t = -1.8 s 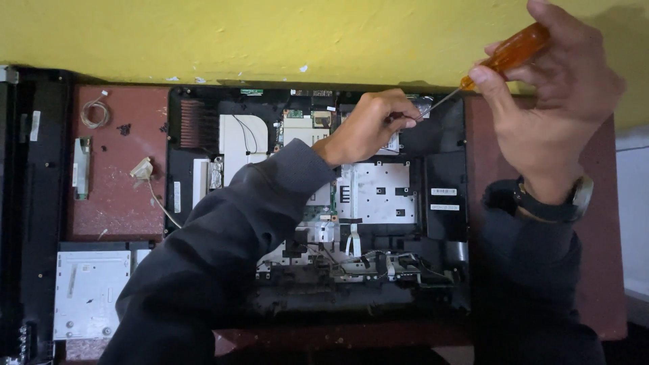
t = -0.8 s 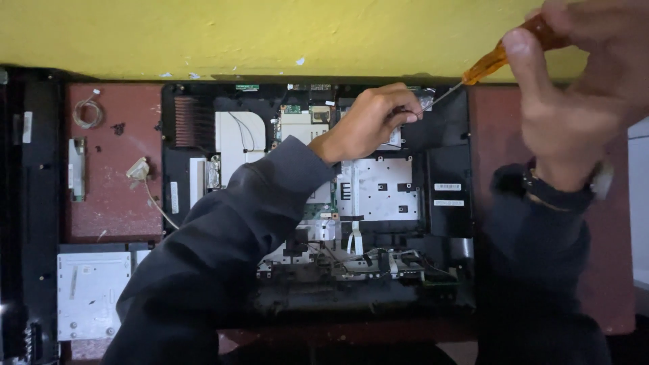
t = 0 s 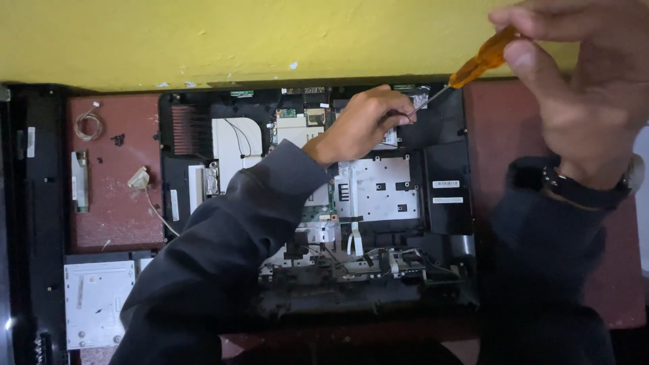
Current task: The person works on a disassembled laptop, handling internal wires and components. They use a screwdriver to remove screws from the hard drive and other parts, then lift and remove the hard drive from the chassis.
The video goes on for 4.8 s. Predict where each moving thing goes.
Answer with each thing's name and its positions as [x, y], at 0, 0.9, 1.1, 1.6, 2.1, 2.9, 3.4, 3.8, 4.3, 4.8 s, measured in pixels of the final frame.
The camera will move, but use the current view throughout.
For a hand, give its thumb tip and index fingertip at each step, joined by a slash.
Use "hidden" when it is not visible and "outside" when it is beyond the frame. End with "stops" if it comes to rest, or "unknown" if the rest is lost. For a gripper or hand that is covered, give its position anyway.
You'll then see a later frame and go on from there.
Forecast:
right hand: [510, 35]/[528, 22] [495, 40]/[538, 10] [489, 49]/[513, 33] [502, 22]/[529, 9] [510, 25]/[516, 15] [505, 8]/[524, 18] [518, 28]/[522, 13] [478, 23]/[517, 18] [527, 26]/[541, 13] [490, 17]/[519, 18]

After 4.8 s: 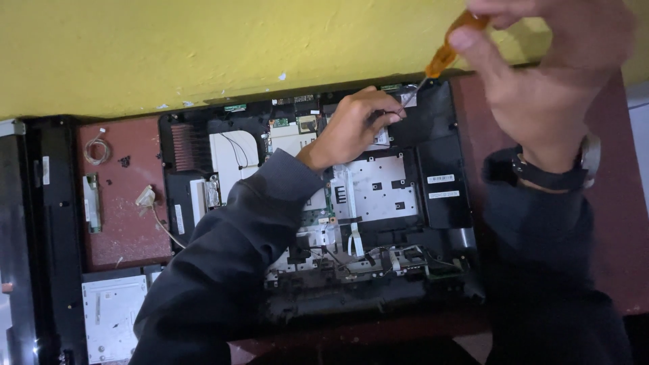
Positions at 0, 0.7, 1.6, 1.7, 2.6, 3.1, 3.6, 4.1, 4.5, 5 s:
orange-handled screwdriver: [442, 59] [447, 56] [447, 55] [450, 56] [449, 58] [444, 50] [451, 44] [441, 63] [439, 62] [446, 69]
left hand: [400, 121]/[405, 115] [401, 122]/[406, 113] [401, 121]/[405, 111] [387, 123]/[403, 117] [389, 125]/[401, 107] [389, 126]/[399, 113] [391, 122]/[397, 111] [394, 116]/[396, 109] stops
right hand: [455, 16]/[484, 14] [476, 6]/[494, 10] [458, 17]/[493, 15] [488, 16]/[500, 6] [449, 28]/[491, 6] [468, 21]/outside [464, 22]/[495, 0] [443, 37]/[463, 7] [446, 35]/[468, 3] [439, 42]/[484, 13]

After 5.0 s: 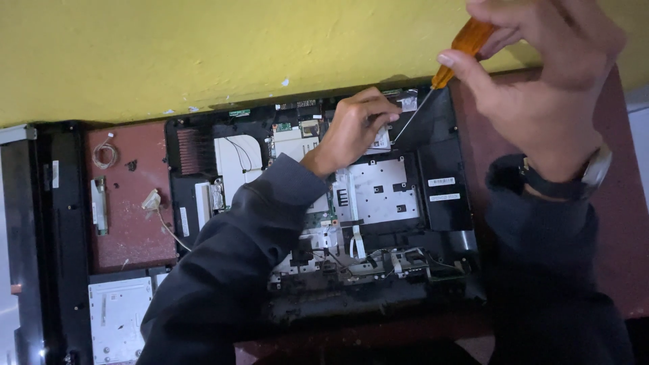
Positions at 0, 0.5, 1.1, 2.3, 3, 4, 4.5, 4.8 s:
orange-handled screwdriver: [446, 71] [444, 74] [441, 72] [444, 87] [447, 94] [445, 88] [443, 91] [445, 93]
left hand: [396, 116]/[402, 111] [379, 136]/[390, 133] [370, 137]/[385, 129] [405, 141]/[408, 132] [401, 138]/[411, 133] [401, 140]/[409, 135] stops
right hand: [439, 45]/[482, 17] [429, 51]/[475, 18] [435, 46]/[471, 13] [432, 47]/[475, 40] [452, 78]/[476, 61] [465, 47]/[473, 46] [459, 54]/[476, 39] [447, 60]/[477, 46]

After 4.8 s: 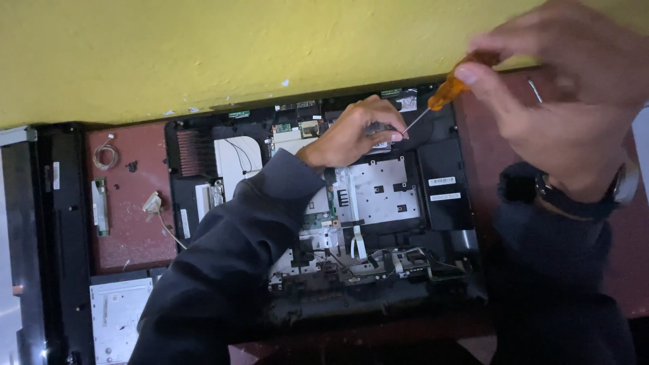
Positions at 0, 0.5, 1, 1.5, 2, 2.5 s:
right hand: [448, 59]/[478, 45] [460, 59]/[472, 53] [471, 67]/[506, 45] [448, 75]/[472, 47] [474, 51]/[503, 31] [471, 58]/[490, 34]

